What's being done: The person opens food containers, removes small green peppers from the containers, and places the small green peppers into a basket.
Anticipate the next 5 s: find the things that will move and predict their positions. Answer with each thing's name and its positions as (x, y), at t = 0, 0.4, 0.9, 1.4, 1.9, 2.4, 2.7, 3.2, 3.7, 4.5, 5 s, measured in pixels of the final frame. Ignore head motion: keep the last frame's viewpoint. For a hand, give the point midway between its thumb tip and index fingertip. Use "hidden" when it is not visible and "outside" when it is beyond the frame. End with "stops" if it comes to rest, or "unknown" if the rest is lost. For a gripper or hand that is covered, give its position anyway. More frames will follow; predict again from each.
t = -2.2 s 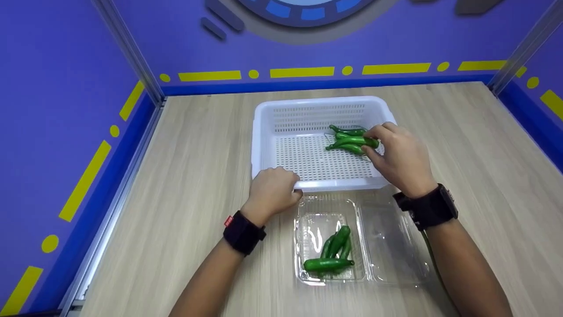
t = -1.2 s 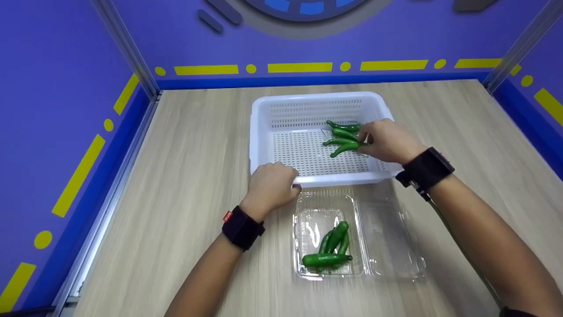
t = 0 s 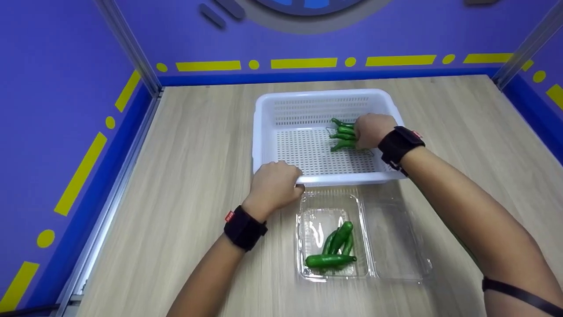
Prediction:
right hand: (365, 148) (366, 146) (367, 148) (366, 134) (368, 129) (367, 134) (360, 157) (353, 182) (340, 224) (326, 249) (325, 261)

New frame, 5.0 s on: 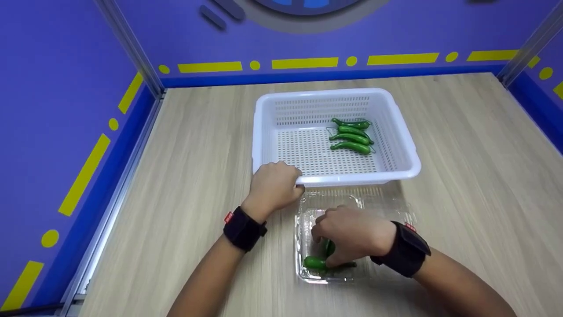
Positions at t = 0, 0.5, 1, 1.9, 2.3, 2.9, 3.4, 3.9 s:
thick green pepper: (325, 263) (321, 264) (320, 262) (334, 224) (332, 214) (334, 194) (341, 175) (347, 151)
right hand: (325, 262) (329, 266) (333, 264) (343, 229) (340, 220) (341, 201) (349, 182) (355, 159)

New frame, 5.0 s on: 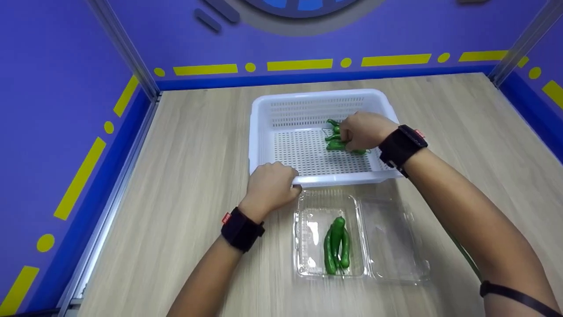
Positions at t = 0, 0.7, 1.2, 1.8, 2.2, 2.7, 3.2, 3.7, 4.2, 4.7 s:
right hand: (352, 150) (352, 156) (352, 157) (352, 158) (346, 151) (340, 154) (332, 186) (330, 219) (335, 236) (335, 236)

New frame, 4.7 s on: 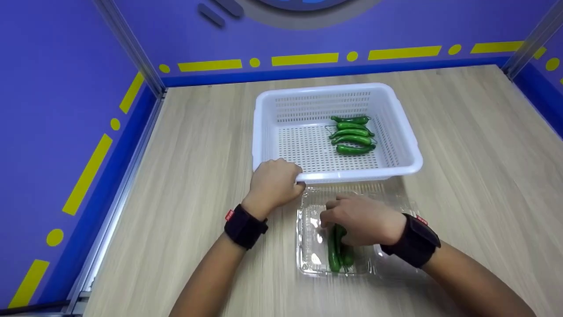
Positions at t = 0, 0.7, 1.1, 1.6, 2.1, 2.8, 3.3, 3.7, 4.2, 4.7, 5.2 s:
tapered dark green pepper: (339, 240) (337, 241) (336, 241) (334, 241) (332, 242) (332, 238) (331, 228) (333, 222) (334, 216) (334, 208) (340, 191)
slender curved green pepper: (332, 249) (327, 249) (326, 248) (322, 248) (315, 245) stops
right hand: (339, 233) (340, 233) (341, 233) (338, 234) (338, 236) (342, 234) (341, 229) (342, 225) (343, 220) (342, 212) (349, 194)

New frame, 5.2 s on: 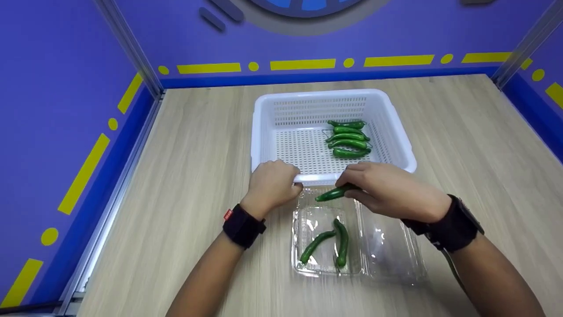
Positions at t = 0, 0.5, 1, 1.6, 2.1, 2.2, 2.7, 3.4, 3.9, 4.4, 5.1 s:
tapered dark green pepper: (337, 192) (342, 164) (341, 144) (346, 143) (352, 152) (352, 153) (348, 156) (350, 157) stops
right hand: (345, 196) (350, 167) (349, 149) (357, 146) (361, 149) (362, 151) (364, 154) (364, 156) (363, 159) (355, 152) (352, 147)

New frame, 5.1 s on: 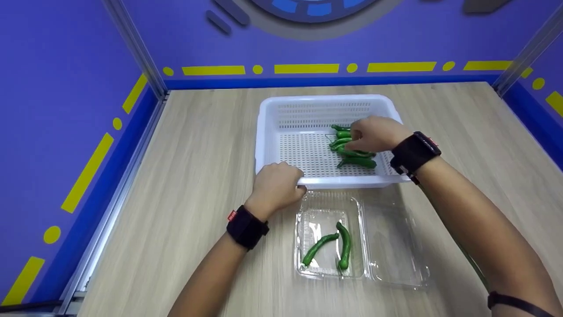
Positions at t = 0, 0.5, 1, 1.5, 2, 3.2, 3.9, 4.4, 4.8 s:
right hand: (356, 151) (360, 145) (361, 151) (345, 200) (335, 239) (325, 251) stops

